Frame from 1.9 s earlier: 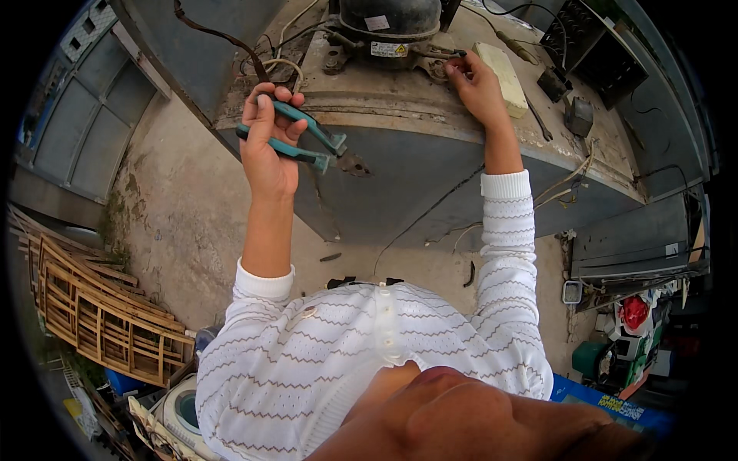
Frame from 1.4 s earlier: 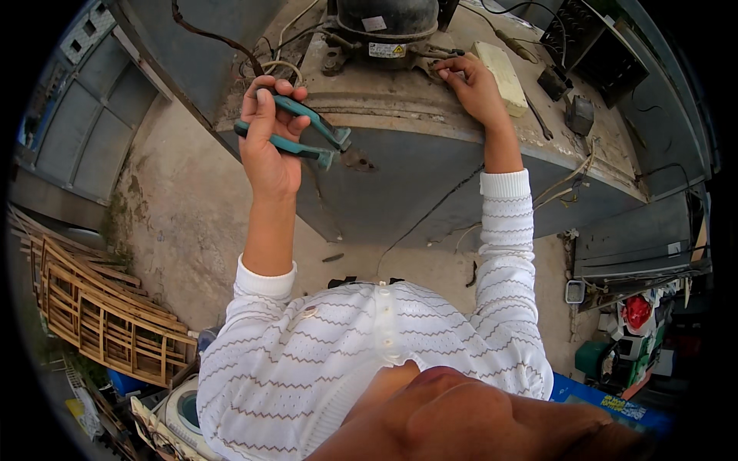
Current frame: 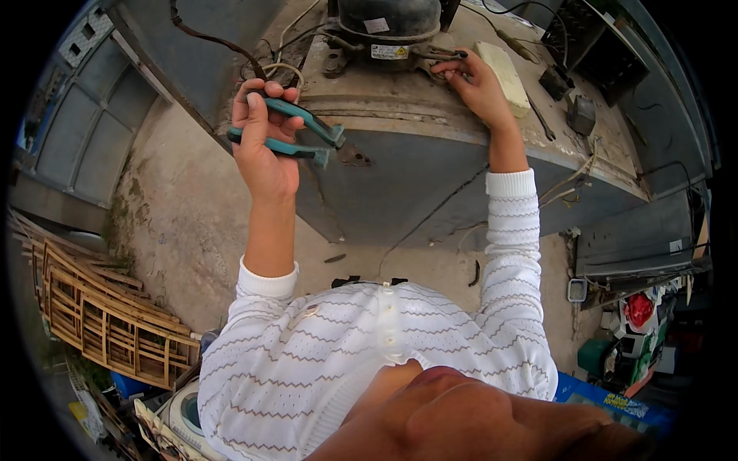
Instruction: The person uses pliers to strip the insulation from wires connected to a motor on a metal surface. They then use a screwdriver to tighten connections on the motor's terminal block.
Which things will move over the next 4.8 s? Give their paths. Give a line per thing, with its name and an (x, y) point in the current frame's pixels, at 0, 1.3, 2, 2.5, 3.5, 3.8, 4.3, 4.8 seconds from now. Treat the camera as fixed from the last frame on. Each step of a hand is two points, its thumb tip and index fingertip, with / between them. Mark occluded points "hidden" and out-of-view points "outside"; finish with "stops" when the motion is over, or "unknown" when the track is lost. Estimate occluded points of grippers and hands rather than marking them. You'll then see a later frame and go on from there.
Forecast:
teal-handled pliers: (283, 127) hidden (299, 66) stops
left hand: (247, 97)/(258, 82) (347, 92)/(350, 68) (433, 92)/(432, 72) (430, 93)/(435, 63) (431, 93)/(438, 69) stops
right hand: (443, 73)/(443, 55) (452, 67)/(448, 51) (451, 64)/(452, 51) (440, 72)/(448, 70) stops

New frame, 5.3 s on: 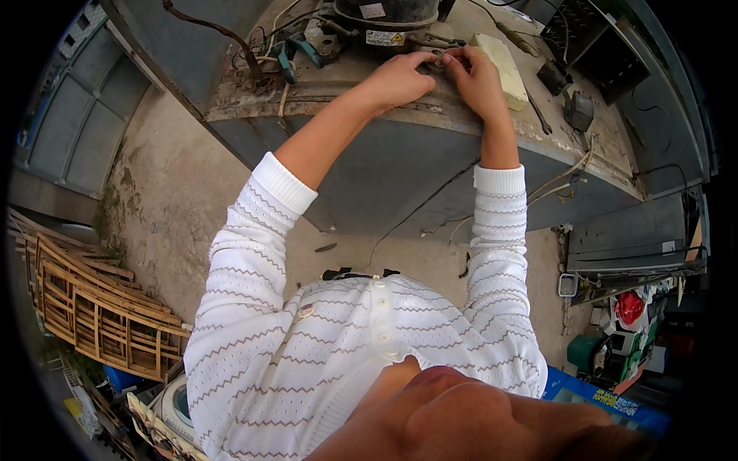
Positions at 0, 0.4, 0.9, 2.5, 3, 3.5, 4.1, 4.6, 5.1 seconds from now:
teal-handled pliers: (293, 52) (293, 52) (293, 52) (298, 62) (290, 94) (412, 9) hidden hidden hidden
dark metal wrench: (537, 112) (537, 112) (537, 112) (537, 112) (535, 102) (536, 97) (540, 86) (544, 92) (547, 98)
left hand: (429, 86)/(434, 62) (427, 84)/(434, 59) (423, 87)/(429, 55) (306, 68)/(323, 47) (298, 81)/(320, 66) outside outside outside outside
right hand: (443, 56)/(448, 56) (446, 56)/(444, 55) (429, 58)/(433, 52) (562, 110)/(559, 106) (532, 107)/(543, 112) (540, 102)/(545, 104) (541, 94)/(540, 99) (544, 97)/(545, 103) (546, 101)/(547, 104)

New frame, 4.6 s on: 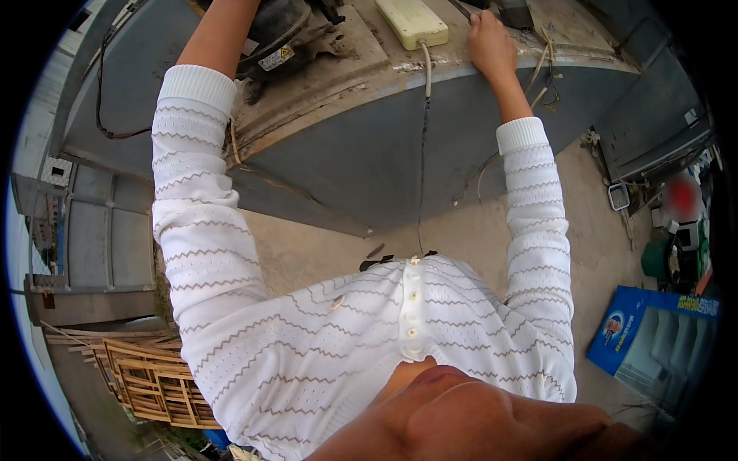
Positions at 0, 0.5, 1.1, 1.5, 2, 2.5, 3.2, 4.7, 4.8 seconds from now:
dark metal wrench: (464, 10) (468, 15) (470, 16) (464, 11) (431, 2) (340, 37) hidden (340, 33) (342, 31)
right hand: (473, 16)/(480, 21) (476, 19)/(481, 21) (476, 19)/(483, 22) (472, 17)/(480, 22) (429, 7)/(437, 9) (352, 51)/(362, 50) (318, 59)/(338, 41) (360, 43)/(365, 37) (363, 41)/(365, 36)

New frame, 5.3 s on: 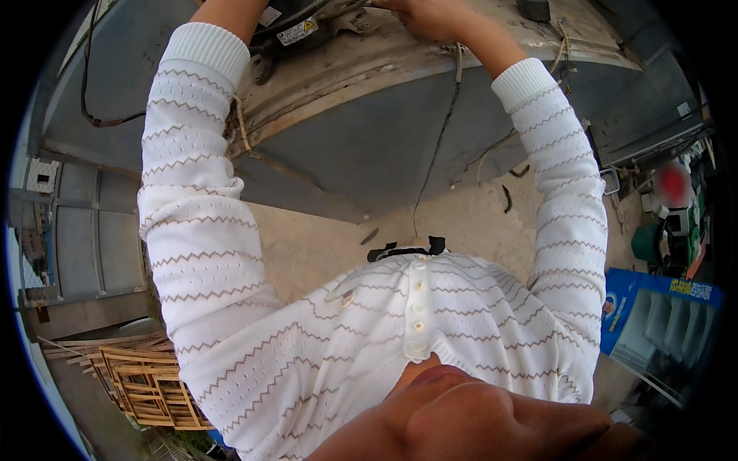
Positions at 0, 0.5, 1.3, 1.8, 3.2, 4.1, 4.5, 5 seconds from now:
right hand: (404, 10)/(380, 1) (401, 27)/(393, 18) (399, 33)/(399, 31) (398, 32)/(397, 30) (349, 39)/(360, 18) (333, 39)/(349, 20) (382, 22)/(384, 24) (385, 18)/(395, 20)

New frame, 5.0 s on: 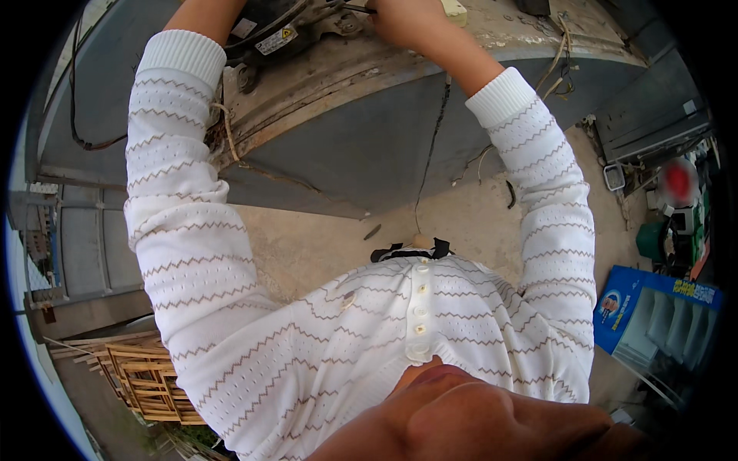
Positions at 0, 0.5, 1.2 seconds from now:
right hand: (372, 17)/(382, 19) (400, 6)/(393, 4) outside

